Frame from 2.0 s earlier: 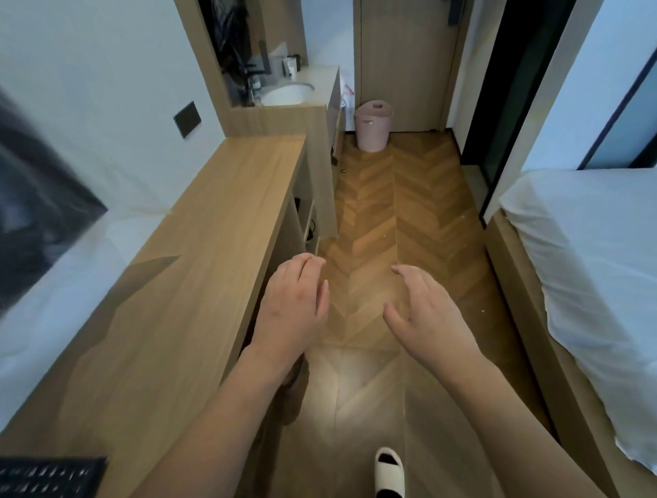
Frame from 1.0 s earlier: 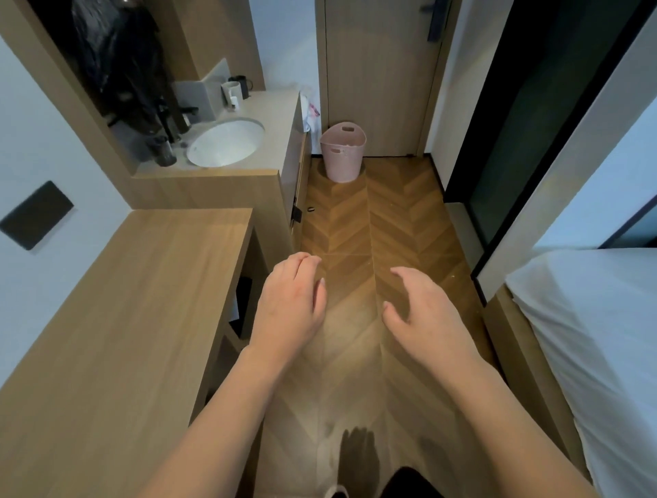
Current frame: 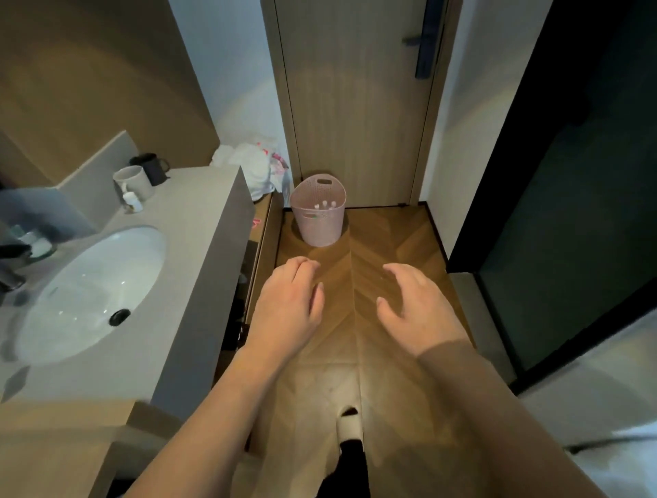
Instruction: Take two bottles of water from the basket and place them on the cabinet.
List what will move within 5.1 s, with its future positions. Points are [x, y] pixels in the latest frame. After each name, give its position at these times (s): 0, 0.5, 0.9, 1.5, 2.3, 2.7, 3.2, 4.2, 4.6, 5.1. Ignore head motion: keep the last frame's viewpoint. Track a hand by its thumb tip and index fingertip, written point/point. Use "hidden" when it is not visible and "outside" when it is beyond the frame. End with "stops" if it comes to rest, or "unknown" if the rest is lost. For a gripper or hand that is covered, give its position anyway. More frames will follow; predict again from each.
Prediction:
green-capped water bottle: hidden hidden hidden [316, 214] [316, 214] hidden hidden [307, 98] [307, 93] [319, 108]
left hand: [318, 285]/[316, 268] [330, 156]/[329, 148] [333, 122]/[331, 117] [319, 97]/[318, 95] [308, 127]/[306, 130] [310, 197]/[308, 200] [313, 214]/[308, 215] [300, 91]/[295, 96] [299, 86]/[295, 88] [307, 97]/[308, 102]
right hand: [380, 295]/[384, 260] [374, 162]/[377, 145] [371, 112]/[373, 101] [350, 89]/[349, 82] [330, 124]/[325, 125] [317, 192]/[313, 193] [318, 210]/[315, 212] [314, 91]/[315, 87] [310, 86]/[309, 83] [305, 99]/[300, 95]

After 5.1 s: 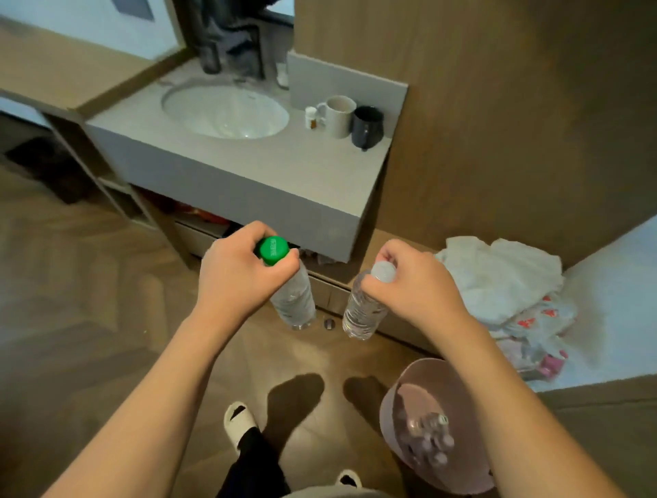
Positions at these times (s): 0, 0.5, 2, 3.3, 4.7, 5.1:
green-capped water bottle: [291, 291] [14, 230] outside outside outside outside
white-capped clear water bottle: [366, 305] [57, 206] outside outside outside outside
left hand: [297, 251]/[280, 250] [20, 198]/outside outside outside outside outside
right hand: [362, 278]/[380, 271] [103, 201]/[121, 192] outside outside outside outside

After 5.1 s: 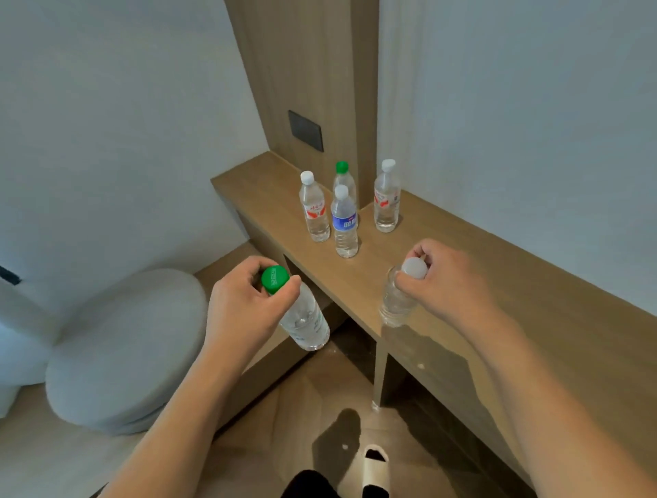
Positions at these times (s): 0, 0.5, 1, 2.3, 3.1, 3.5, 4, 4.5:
green-capped water bottle: [300, 314] [311, 217] [319, 206] [326, 208] hidden hidden hidden hidden
white-capped clear water bottle: [399, 295] [372, 215] [365, 199] [383, 210] hidden hidden hidden hidden
left hand: [299, 278]/[286, 275] [315, 203]/[304, 204] [328, 199]/[319, 198] [491, 257]/[507, 244] unknown
right hand: [392, 277]/[406, 267] [376, 212]/[388, 207] [372, 207]/[382, 205] [531, 300]/[583, 280] unknown

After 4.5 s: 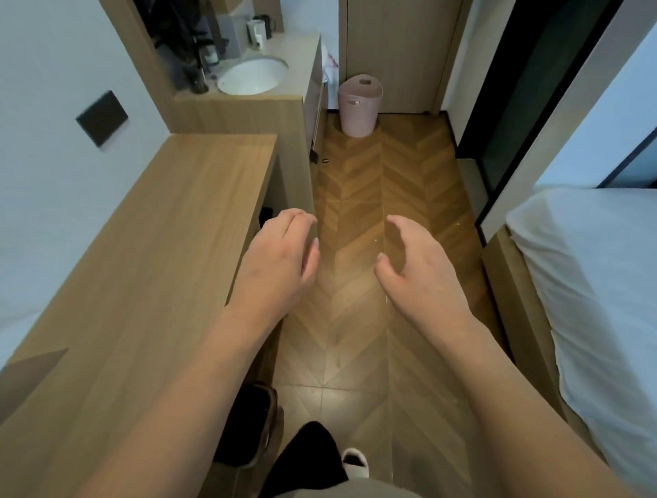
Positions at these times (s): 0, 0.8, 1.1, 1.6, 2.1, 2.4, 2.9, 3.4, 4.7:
left hand: [314, 240]/[312, 223] [336, 76]/[335, 71] [347, 46]/[345, 43] [355, 23]/[354, 19] [371, 3]/[371, 0] outside outside outside [362, 106]/[360, 108]
right hand: [379, 253]/[388, 213] [371, 80]/[377, 61] [376, 46]/[379, 30] [377, 27]/[380, 16] [391, 3]/outside outside outside outside [368, 107]/[365, 109]

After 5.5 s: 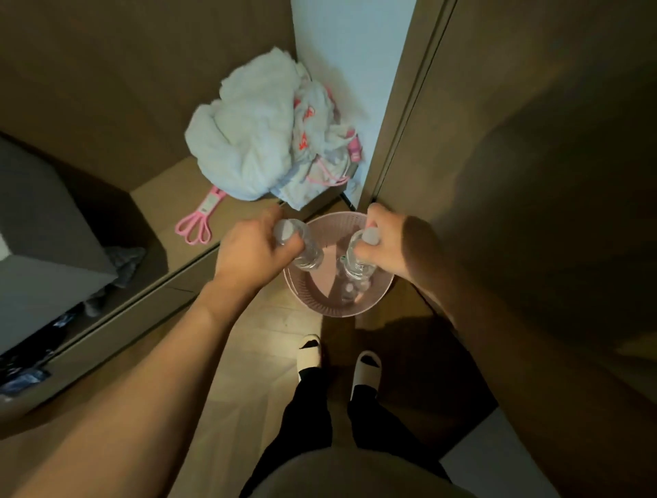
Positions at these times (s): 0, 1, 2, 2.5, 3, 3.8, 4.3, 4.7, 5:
white-capped clear water bottle: [301, 246] [25, 456] hidden hidden hidden hidden hidden hidden hidden
white-capped clear water bottle: [360, 257] [165, 370] outside hidden hidden hidden hidden hidden hidden
left hand: [301, 233]/[286, 228] outside unknown
right hand: [352, 247]/[369, 236] [124, 365]/[131, 334] outside unknown

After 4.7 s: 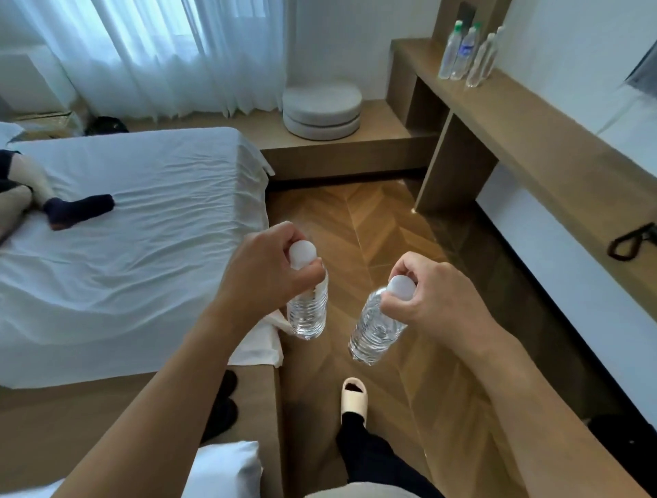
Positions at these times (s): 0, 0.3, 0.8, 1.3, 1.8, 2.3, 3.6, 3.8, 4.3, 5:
white-capped clear water bottle: [307, 297] [347, 195] [393, 118] [417, 50] [451, 24] [472, 14] [474, 25] [477, 23] [486, 18] hidden
white-capped clear water bottle: [378, 325] [395, 232] [421, 164] [441, 100] [474, 64] [498, 51] [497, 56] [497, 56] [497, 56] hidden
left hand: [323, 263]/[308, 255] [353, 179]/[341, 172] [396, 111]/[388, 106] [419, 55]/[414, 51] [452, 28]/[448, 25] [472, 20]/[468, 19] [475, 31]/[471, 32] [491, 24]/[491, 25] [534, 45]/[543, 44] [545, 111]/[561, 113]
right hand: [379, 295]/[394, 285] [397, 204]/[409, 200] [423, 130]/[433, 129] [447, 74]/[455, 73] [478, 43]/[484, 42] [504, 28]/[508, 29] [502, 39]/[510, 40] [510, 42]/[521, 39] [538, 59]/[554, 58] [517, 125]/[535, 129]

